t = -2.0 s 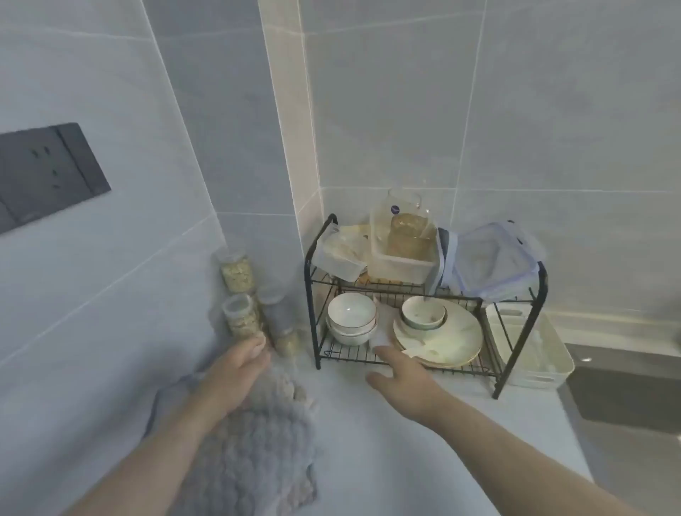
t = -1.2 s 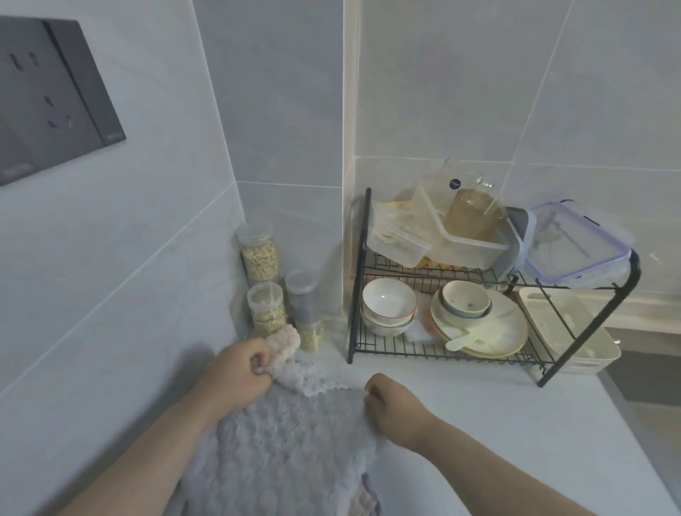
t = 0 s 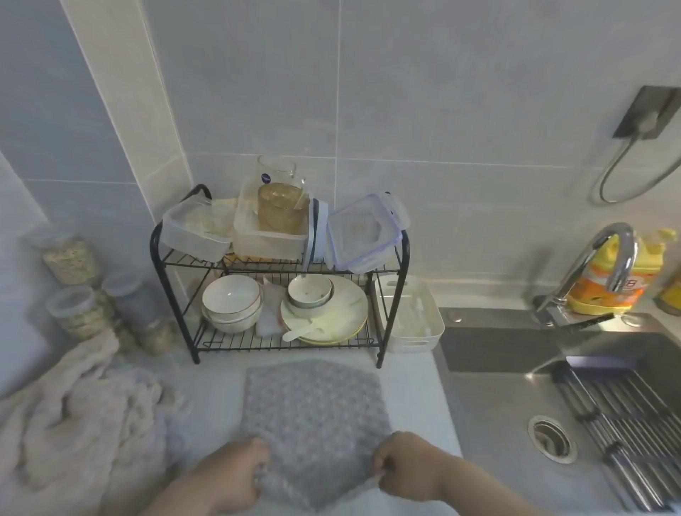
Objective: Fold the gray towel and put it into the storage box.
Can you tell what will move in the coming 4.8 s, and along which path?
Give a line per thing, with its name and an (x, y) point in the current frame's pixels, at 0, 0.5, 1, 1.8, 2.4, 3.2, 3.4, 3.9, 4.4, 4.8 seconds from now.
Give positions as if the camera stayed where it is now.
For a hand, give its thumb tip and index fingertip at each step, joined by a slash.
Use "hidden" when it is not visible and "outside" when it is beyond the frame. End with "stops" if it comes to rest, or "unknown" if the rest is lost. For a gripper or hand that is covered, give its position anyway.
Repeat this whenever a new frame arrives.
gray towel: (316, 431) (311, 449) (308, 460) (303, 491) (307, 505) outside outside outside (347, 482) (319, 485)
left hand: (263, 483)/(254, 479) (270, 514)/(265, 469) (265, 389)/(263, 381) (222, 451)/(229, 449) outside outside outside outside/(276, 458) (303, 496)/(288, 427) (267, 483)/(257, 443)
right hand: (387, 482)/(375, 494) (361, 479)/(351, 434) (370, 394)/(368, 390) (391, 450)/(388, 446) outside outside outside (375, 484)/(384, 497) (410, 446)/(408, 445) (358, 446)/(366, 421)

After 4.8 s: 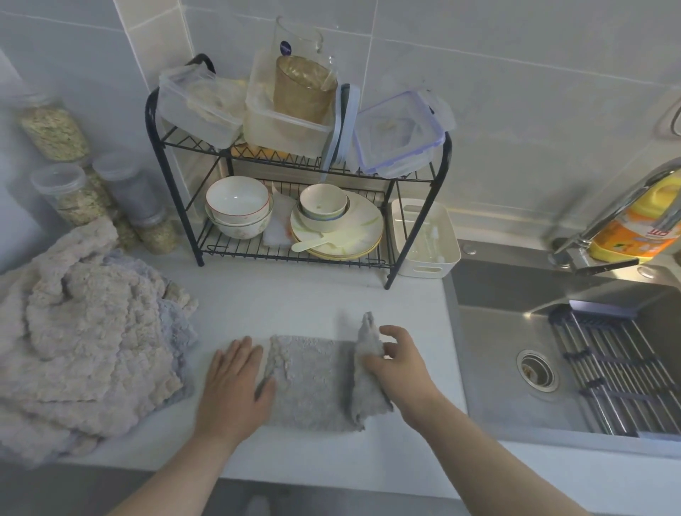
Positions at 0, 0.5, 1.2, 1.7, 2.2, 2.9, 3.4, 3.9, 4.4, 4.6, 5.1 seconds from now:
gray towel: (328, 382) (292, 382) (309, 379) (303, 378) (308, 338) (330, 324) (343, 316) (385, 235) (572, 164) outside hidden
left hand: (273, 377)/(263, 343) (269, 385)/(258, 364) (291, 398)/(302, 368) (274, 405)/(268, 370) (297, 322)/(307, 309) (304, 327)/(315, 297) (324, 331)/(313, 287) (344, 261)/(345, 205) (475, 167)/(513, 115) outside unknown
right hand: (366, 354)/(376, 333) (297, 362)/(302, 353) (322, 386)/(319, 354) (322, 378)/(329, 367) (329, 320)/(326, 302) (367, 333)/(351, 304) (371, 323)/(379, 283) (427, 268)/(430, 227) (614, 240)/(636, 218) outside unknown

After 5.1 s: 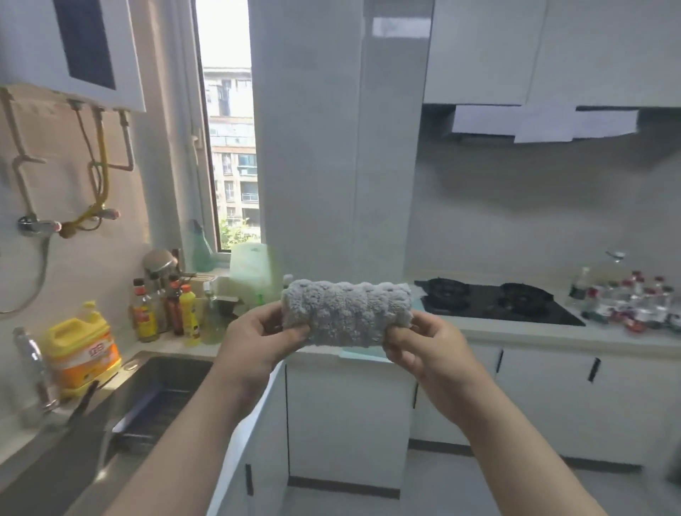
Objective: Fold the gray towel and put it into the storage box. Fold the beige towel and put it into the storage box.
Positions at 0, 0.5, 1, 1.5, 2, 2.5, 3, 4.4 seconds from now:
gray towel: (347, 313) (401, 296) (381, 263) (382, 273) (369, 317) (360, 320) (358, 318) (384, 272)
left hand: (314, 332)/(316, 303) (380, 301)/(378, 286) (364, 266)/(363, 258) (384, 280)/(377, 277) (357, 285)/(358, 289) (352, 288)/(356, 288) (351, 293)/(356, 293) (344, 260)/(341, 259)
right hand: (384, 335)/(377, 319) (427, 311)/(426, 301) (396, 270)/(395, 263) (391, 266)/(384, 266) (375, 304)/(372, 309) (369, 305)/(366, 316) (364, 295)/(359, 313) (374, 253)/(364, 255)

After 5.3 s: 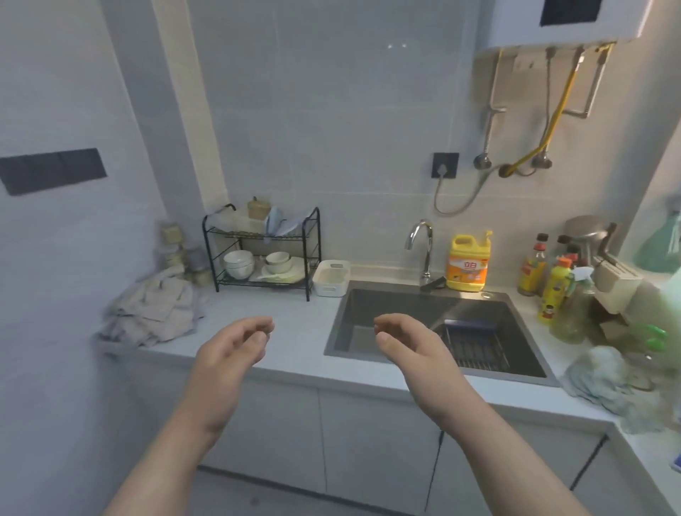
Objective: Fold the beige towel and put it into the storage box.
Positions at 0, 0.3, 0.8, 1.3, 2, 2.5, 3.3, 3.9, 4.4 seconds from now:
beige towel: (152, 305) (152, 305) (152, 305) (152, 305) (158, 294) (150, 279) (191, 251) (245, 306) (250, 333)
left hand: (262, 338)/(275, 323) (117, 340)/(135, 320) (130, 324)/(139, 318) (121, 273)/(126, 274) (144, 289)/(143, 293) (165, 259)/(172, 258) (180, 237)/(176, 236) (210, 321)/(216, 320) (216, 331)/(228, 320)
right hand: (379, 333)/(371, 318) (245, 329)/(246, 313) (213, 312)/(213, 303) (186, 266)/(186, 264) (168, 284)/(170, 281) (172, 249)/(164, 245) (223, 238)/(218, 235) (266, 313)/(258, 313) (263, 336)/(269, 345)

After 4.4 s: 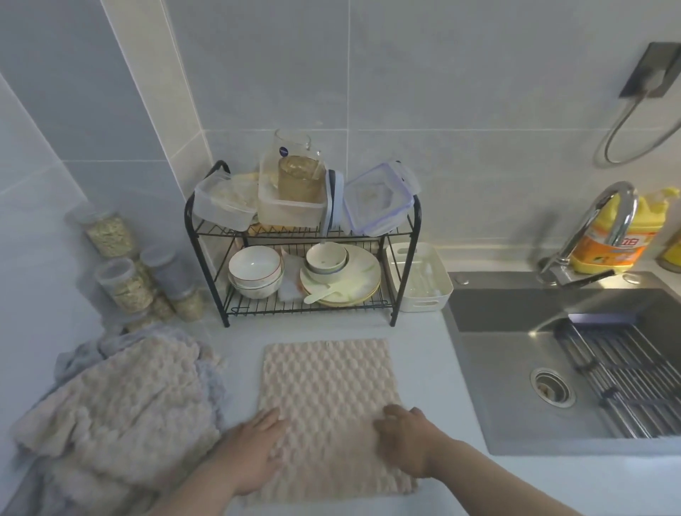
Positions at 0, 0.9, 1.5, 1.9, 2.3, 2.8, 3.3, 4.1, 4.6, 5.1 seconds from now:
beige towel: (332, 417) (330, 396) (326, 419) (328, 425) (338, 425) (379, 405) (341, 404) (336, 402) (340, 403) (346, 378)
left hand: (285, 449)/(292, 408) (288, 339)/(292, 336) (254, 438)/(254, 431) (254, 445)/(259, 445) (309, 435)/(301, 386) (317, 427)/(310, 383) (317, 439)/(309, 403) (305, 432)/(298, 387) (319, 455)/(323, 416) (332, 380)/(343, 360)
right hand: (383, 444)/(381, 440) (388, 341)/(388, 337) (392, 450)/(386, 441) (406, 468)/(401, 472) (391, 409)/(400, 418) (434, 389)/(428, 384) (350, 392)/(351, 369) (357, 391)/(345, 380) (355, 418)/(365, 420) (374, 341)/(366, 324)

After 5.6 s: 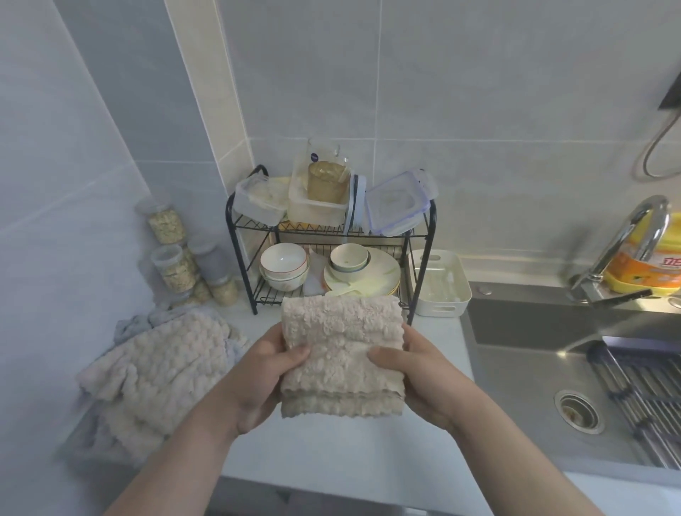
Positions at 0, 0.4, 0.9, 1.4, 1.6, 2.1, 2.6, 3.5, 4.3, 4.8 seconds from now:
beige towel: (343, 354) (313, 342) (310, 355) outside hidden hidden hidden hidden hidden outside
left hand: (312, 349)/(322, 324) (274, 342)/(298, 321) (291, 360)/(295, 332) outside unknown
right hand: (367, 356)/(356, 328) (345, 343)/(326, 322) (333, 369)/(336, 356) outside unknown

